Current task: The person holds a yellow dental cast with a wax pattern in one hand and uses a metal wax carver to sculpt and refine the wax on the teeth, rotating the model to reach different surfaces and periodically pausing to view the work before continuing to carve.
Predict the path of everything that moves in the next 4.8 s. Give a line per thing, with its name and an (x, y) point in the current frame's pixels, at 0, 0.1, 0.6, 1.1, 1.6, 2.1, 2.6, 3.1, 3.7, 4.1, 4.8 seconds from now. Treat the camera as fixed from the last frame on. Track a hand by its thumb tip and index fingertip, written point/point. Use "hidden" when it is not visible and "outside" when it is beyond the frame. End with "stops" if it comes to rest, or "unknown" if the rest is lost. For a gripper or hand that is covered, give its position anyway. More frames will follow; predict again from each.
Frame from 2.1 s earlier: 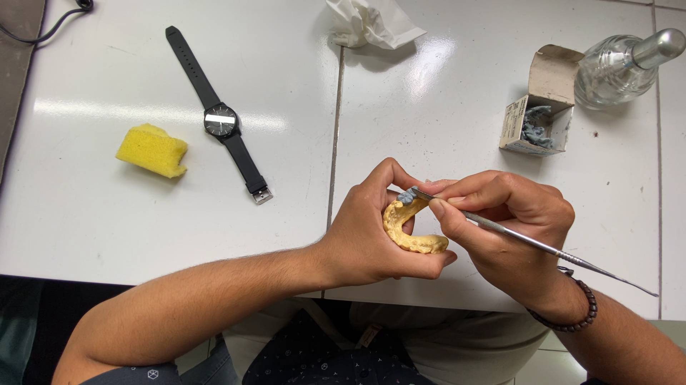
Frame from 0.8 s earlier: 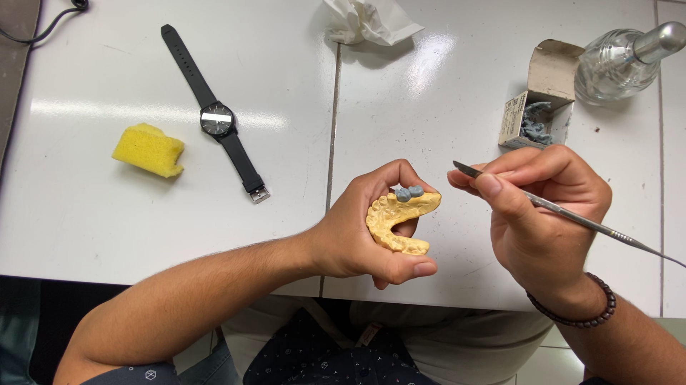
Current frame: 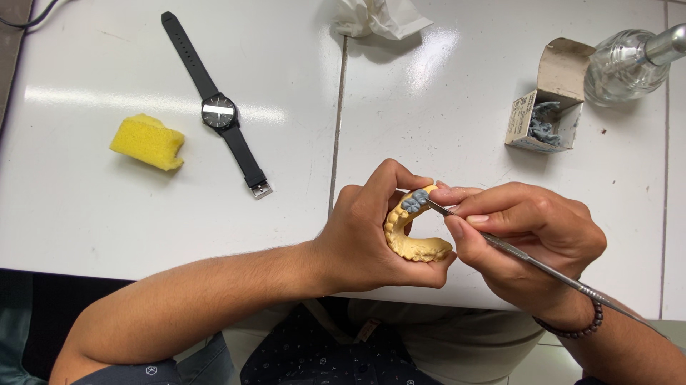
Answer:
metal wax carver: (546, 268) (545, 267) (542, 266) (540, 265) (539, 265) (584, 223) (603, 215) (597, 218) (550, 258) (547, 275) (541, 273)
left hand: (448, 262)/(422, 192) (448, 263)/(424, 193) (451, 266)/(425, 196) (449, 265)/(423, 197) (449, 265)/(423, 197) (440, 279)/(426, 209) (426, 280)/(435, 228) (445, 275)/(422, 199) (451, 262)/(421, 189) (450, 266)/(422, 197) (452, 267)/(421, 201)
right hand: (453, 217)/(477, 226) (452, 215)/(474, 222) (446, 214)/(470, 221) (444, 215)/(467, 222) (444, 215)/(465, 221) (517, 183)/(533, 192) (535, 172)/(550, 179) (580, 166)/(501, 179) (459, 214)/(478, 204) (446, 220)/(473, 227) (446, 221)/(472, 226)

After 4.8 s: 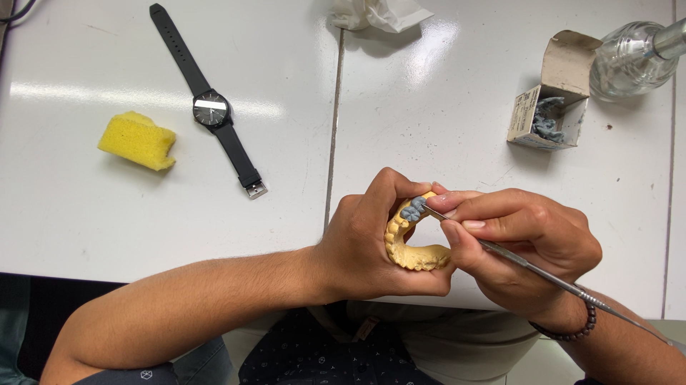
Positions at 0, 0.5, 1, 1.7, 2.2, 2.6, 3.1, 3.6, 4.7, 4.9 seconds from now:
metal wax carver: (547, 276) (540, 278) (545, 275) (539, 275) (536, 272) (534, 271) (601, 225) (600, 210) (546, 280) (543, 280)
left hand: (453, 268)/(422, 200) (453, 269)/(422, 199) (454, 270)/(419, 203) (453, 270)/(419, 203) (454, 268)/(420, 204) (453, 268)/(419, 204) (421, 294)/(432, 228) (431, 296)/(425, 234) (454, 268)/(421, 198) (454, 268)/(422, 203)
right hand: (447, 221)/(474, 226) (441, 218)/(469, 228) (444, 218)/(469, 226) (440, 220)/(467, 228) (442, 221)/(463, 228) (443, 222)/(463, 229) (541, 170)/(557, 184) (563, 181)/(513, 141) (449, 222)/(470, 227) (444, 225)/(471, 230)

